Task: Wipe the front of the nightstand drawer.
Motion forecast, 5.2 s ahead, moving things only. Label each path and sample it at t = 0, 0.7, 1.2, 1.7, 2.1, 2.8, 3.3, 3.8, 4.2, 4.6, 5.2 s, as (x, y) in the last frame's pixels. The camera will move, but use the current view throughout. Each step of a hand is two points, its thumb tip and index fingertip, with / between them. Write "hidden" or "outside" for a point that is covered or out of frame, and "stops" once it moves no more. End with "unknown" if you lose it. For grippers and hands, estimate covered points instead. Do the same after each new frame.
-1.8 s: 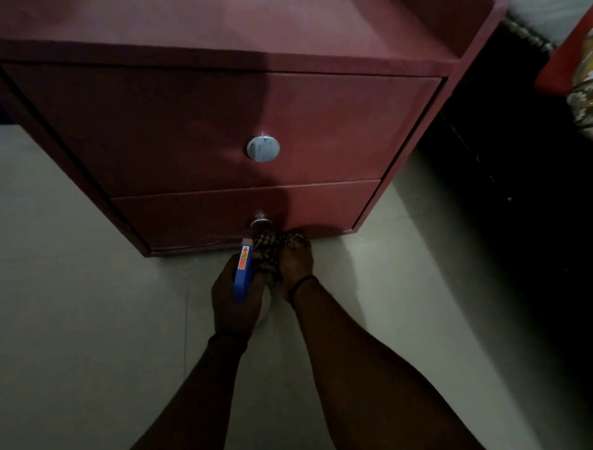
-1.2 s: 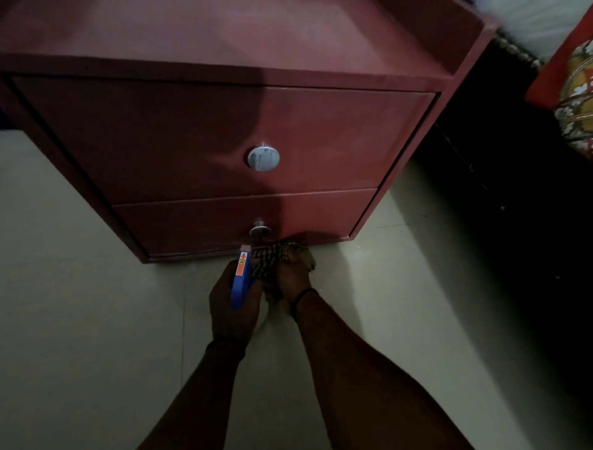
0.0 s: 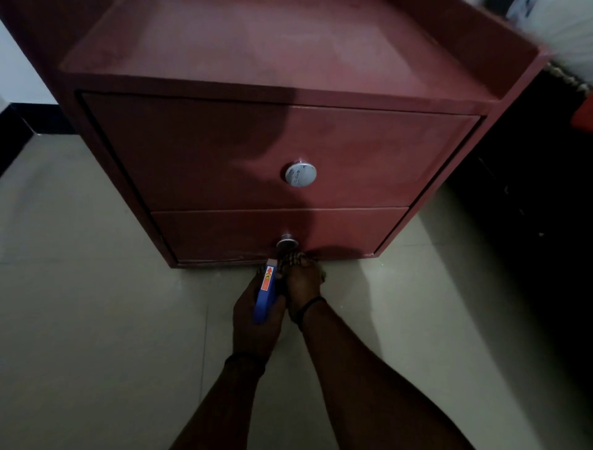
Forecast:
spray bottle with blue nozzle: (265, 296) (261, 296) (272, 303) (247, 299) (234, 300) (241, 298) (239, 302) (235, 303) (235, 305) (231, 306) (226, 306)
checkered cleaning cloth: (298, 265) (265, 259) (276, 251) (307, 240) (304, 235) (278, 263) (267, 253) (315, 236) (275, 276) (277, 272) (251, 276)
left hand: (280, 296)/(274, 275) (277, 296)/(268, 273) (279, 293)/(260, 259) (260, 288)/(243, 266) (252, 284)/(230, 261) (256, 289)/(237, 266) (255, 293)/(232, 269) (250, 294)/(233, 272) (251, 295)/(235, 275) (246, 294)/(230, 271) (240, 299)/(225, 278)
right hand: (283, 261)/(282, 258) (280, 251)/(275, 248) (291, 246)/(290, 240) (277, 248)/(275, 253) (263, 265)/(271, 265) (297, 242)/(283, 238) (285, 234)/(263, 235) (277, 243)/(278, 236) (301, 247)/(295, 245) (285, 249)/(279, 252) (253, 270)/(251, 264)

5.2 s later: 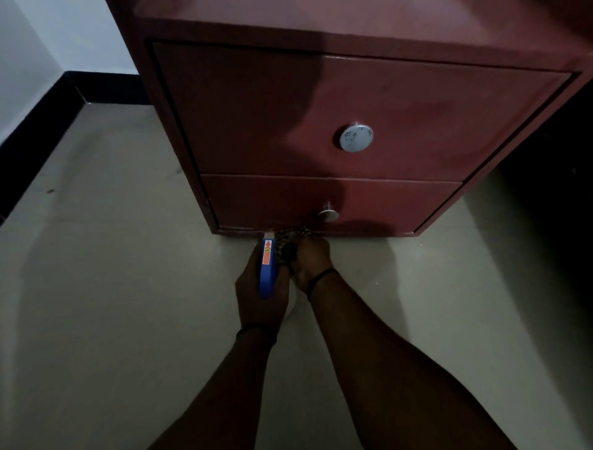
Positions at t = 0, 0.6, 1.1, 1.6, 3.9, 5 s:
spray bottle with blue nozzle: (268, 271) (243, 268) (227, 266) (207, 271) (209, 280) (273, 278)
checkered cleaning cloth: (290, 246) (279, 244) (278, 248) (233, 246) (230, 237) (348, 239)
left hand: (282, 265)/(267, 245) (256, 263)/(244, 247) (243, 259)/(233, 243) (219, 261)/(206, 243) (222, 268)/(215, 256) (289, 272)/(290, 255)
right hand: (292, 240)/(290, 234) (299, 233)/(294, 224) (293, 228)/(289, 224) (235, 236)/(231, 230) (250, 226)/(245, 218) (368, 224)/(357, 221)

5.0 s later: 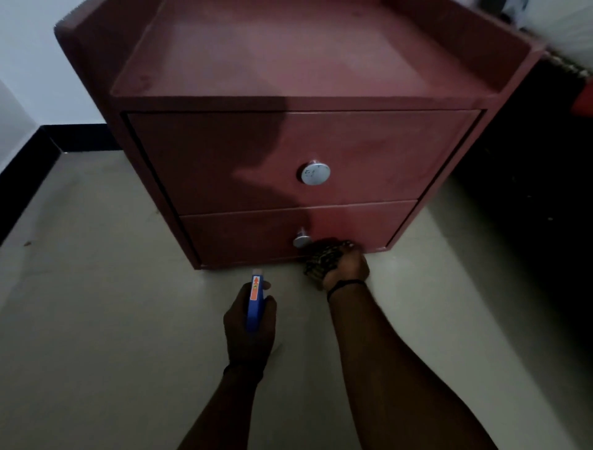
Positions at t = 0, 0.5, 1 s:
spray bottle with blue nozzle: (255, 306) (290, 301) (304, 299)
checkered cleaning cloth: (325, 260) (363, 259) (390, 253)
left hand: (270, 298)/(269, 283) (308, 291)/(307, 279) (320, 293)/(320, 275)
right hand: (341, 244)/(333, 242) (370, 247)/(373, 240) (372, 246)/(382, 236)

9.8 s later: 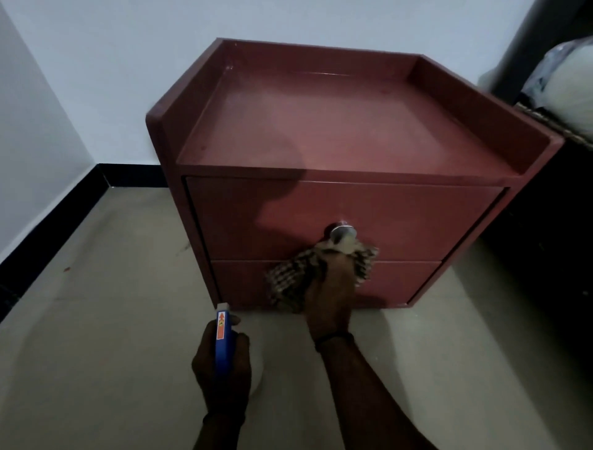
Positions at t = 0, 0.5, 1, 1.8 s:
spray bottle with blue nozzle: (224, 345) (245, 347) (216, 352) (295, 343)
checkered cleaning cloth: (315, 269) (346, 300) (246, 288) (356, 301)
left hand: (242, 335)/(240, 318) (261, 338)/(263, 319) (233, 340)/(230, 324) (310, 335)/(310, 313)
right hand: (333, 268)/(332, 259) (355, 287)/(359, 284) (261, 274)/(255, 267) (371, 287)/(355, 281)

